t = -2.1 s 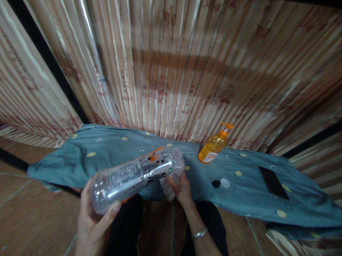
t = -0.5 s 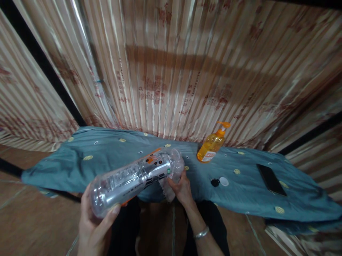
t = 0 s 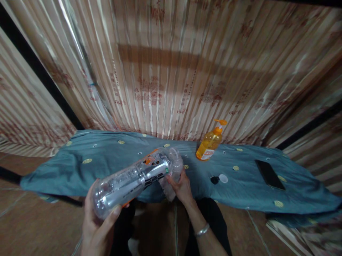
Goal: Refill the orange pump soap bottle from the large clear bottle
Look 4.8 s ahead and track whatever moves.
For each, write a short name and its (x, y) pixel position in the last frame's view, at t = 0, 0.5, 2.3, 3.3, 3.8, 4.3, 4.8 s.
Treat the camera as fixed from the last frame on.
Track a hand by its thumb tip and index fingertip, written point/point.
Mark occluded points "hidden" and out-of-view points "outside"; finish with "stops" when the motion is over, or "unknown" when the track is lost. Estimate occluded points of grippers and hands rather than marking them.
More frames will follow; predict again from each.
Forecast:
left hand: (119, 198)/(98, 180) (117, 199)/(97, 181) (117, 201)/(93, 180) (116, 201)/(90, 189) stops

